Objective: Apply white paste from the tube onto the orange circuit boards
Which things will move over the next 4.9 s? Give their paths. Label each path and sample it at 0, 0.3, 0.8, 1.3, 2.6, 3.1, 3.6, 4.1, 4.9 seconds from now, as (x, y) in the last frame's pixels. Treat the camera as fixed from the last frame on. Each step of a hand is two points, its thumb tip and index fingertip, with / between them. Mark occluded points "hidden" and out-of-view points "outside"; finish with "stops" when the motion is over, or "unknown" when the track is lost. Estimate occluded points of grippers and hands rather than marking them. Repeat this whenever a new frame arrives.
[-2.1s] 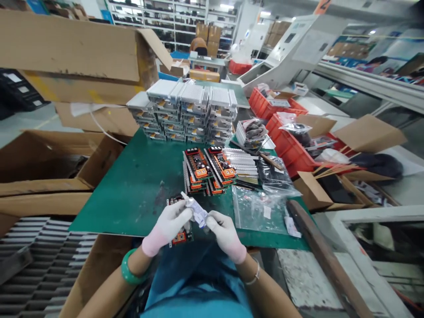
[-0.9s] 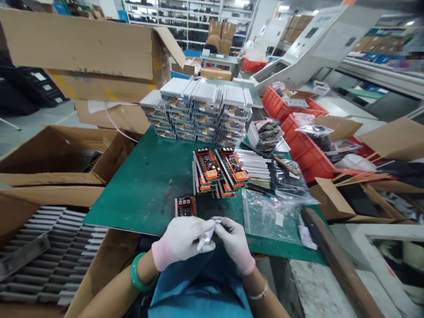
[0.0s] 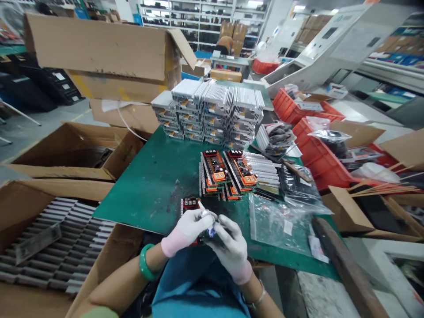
white and blue paste tube: (209, 223) (229, 217) (232, 221) (237, 232) (234, 235) (233, 224) (229, 232) (228, 232) (230, 239)
orange circuit board: (191, 212) (191, 212) (193, 226) (206, 242) (206, 243) (206, 231) stops
left hand: (216, 218)/(214, 226) (206, 222)/(204, 224) (195, 208)/(197, 205) (206, 231)/(210, 228) (208, 234)/(211, 233) (208, 221)/(207, 205) (212, 234)/(210, 229) (213, 235)/(211, 230) (209, 237)/(204, 245)
right hand: (212, 237)/(213, 226) (233, 226)/(232, 217) (238, 225)/(239, 214) (242, 240)/(244, 231) (241, 240)/(241, 233) (243, 225)/(238, 219) (237, 232)/(233, 225) (237, 228)/(231, 226) (236, 240)/(234, 232)

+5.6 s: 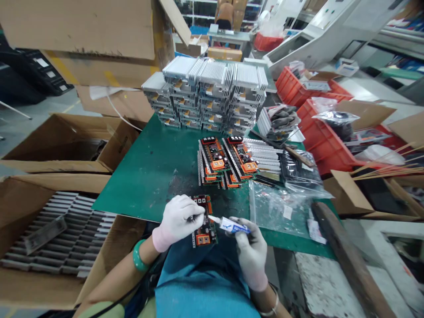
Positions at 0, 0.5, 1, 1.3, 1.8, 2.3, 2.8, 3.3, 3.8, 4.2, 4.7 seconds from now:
white and blue paste tube: (231, 226) (234, 219) (239, 220) (231, 218) (232, 221) (232, 229) (227, 236) (235, 223) (240, 216) (247, 215) (249, 210)
orange circuit board: (203, 222) (203, 222) (203, 222) (203, 222) (203, 222) (203, 222) (203, 222) (204, 220) (206, 219) (216, 216) (216, 209)
left hand: (200, 211)/(202, 214) (182, 204)/(180, 209) (112, 174)/(85, 160) (196, 221)/(202, 210) (211, 226)/(216, 227) (210, 226)/(205, 233) (204, 214)/(206, 220) (197, 213)/(200, 204) (203, 200)/(200, 196) (212, 210)/(216, 195) (214, 208)/(226, 195)
right hand: (235, 228)/(237, 222) (243, 219)/(239, 215) (247, 219)/(244, 215) (240, 218)/(234, 211) (239, 223)/(234, 213) (238, 233)/(236, 225) (227, 246)/(230, 240) (241, 227)/(241, 220) (249, 218)/(245, 212) (257, 216)/(251, 210) (258, 216)/(250, 206)

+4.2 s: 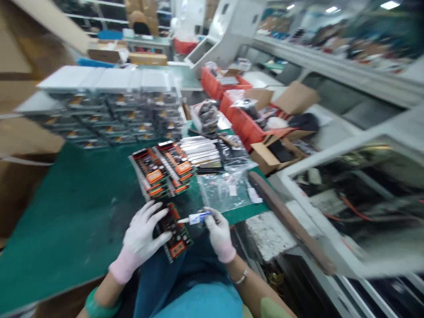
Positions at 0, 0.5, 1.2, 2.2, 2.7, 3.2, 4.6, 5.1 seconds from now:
white and blue paste tube: (197, 217) (194, 213) (181, 227) (184, 225) (197, 230) (191, 228) (207, 237) (210, 222)
orange circuit board: (173, 231) (174, 224) (172, 231) (172, 233) (174, 232) (173, 231) (167, 228) (141, 220)
left hand: (165, 229)/(165, 211) (169, 225)/(175, 206) (174, 239)/(169, 217) (174, 237)/(171, 217) (185, 260)/(180, 228) (179, 264)/(173, 232) (175, 256)/(168, 251) (147, 245)/(141, 242)
right hand: (203, 214)/(200, 210) (200, 216)/(196, 208) (185, 230)/(179, 226) (192, 228)/(188, 223) (205, 230)/(200, 226) (197, 228)/(193, 223) (217, 238)/(215, 233) (217, 218)/(216, 212)

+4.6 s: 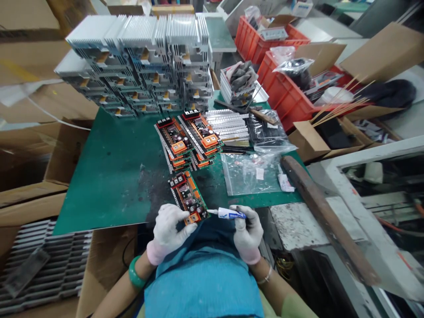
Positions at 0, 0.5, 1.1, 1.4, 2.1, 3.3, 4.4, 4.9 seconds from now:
white and blue paste tube: (227, 214) (231, 200) (230, 204) (216, 200) (220, 186) stops
orange circuit board: (188, 198) (165, 186) (122, 164) stops
thin wooden stick: hidden hidden hidden hidden hidden (259, 205) (256, 200) (238, 198)
left hand: (195, 224)/(188, 218) (169, 209)/(164, 205) (142, 177)/(132, 168) (221, 211)/(229, 183) (228, 188)/(219, 190) (224, 194)/(227, 189) (230, 197)/(220, 199) (226, 194)/(225, 196)
right hand: (239, 217)/(237, 212) (241, 197)/(239, 191) (240, 194)/(235, 190) (226, 187)/(216, 186) (232, 134)/(233, 140) (237, 195)/(246, 201) (235, 191)/(241, 197) (227, 196)/(228, 201)

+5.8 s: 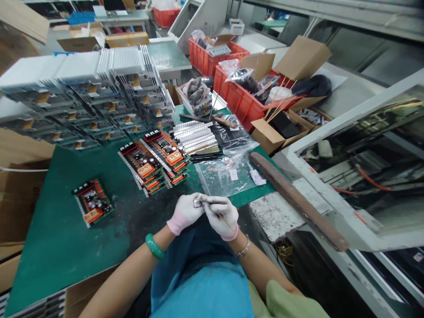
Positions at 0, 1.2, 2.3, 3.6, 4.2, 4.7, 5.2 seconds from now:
thin wooden stick: (213, 205) hidden (213, 192) (213, 195) (221, 192) (223, 191) (229, 195)
left hand: (205, 205)/(205, 206) (203, 201)/(199, 204) (208, 202)/(201, 206) (207, 202)/(199, 207) (207, 202)/(205, 205) (207, 204)/(202, 209) (206, 205)/(197, 212)
right hand: (206, 205)/(209, 213) (205, 202)/(200, 197) (204, 191)/(202, 195) (206, 190)/(205, 194) (212, 188)/(208, 186) (215, 195)/(223, 193) (213, 195)/(220, 195)

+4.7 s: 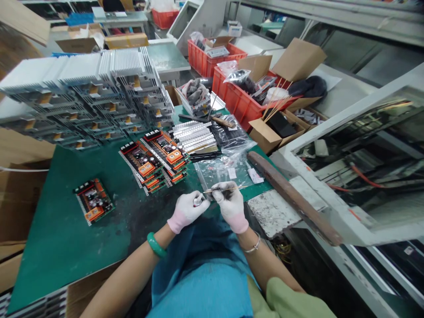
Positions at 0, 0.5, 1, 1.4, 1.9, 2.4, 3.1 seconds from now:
thin wooden stick: (221, 188) (228, 193) (221, 201) (209, 201) (208, 200) (223, 204) (234, 176)
right hand: (214, 192)/(221, 191) (212, 193)/(219, 193) (206, 198)/(214, 201) (204, 204)/(204, 207) (204, 203)/(198, 201) (206, 198)/(213, 202) (225, 176)/(227, 174)

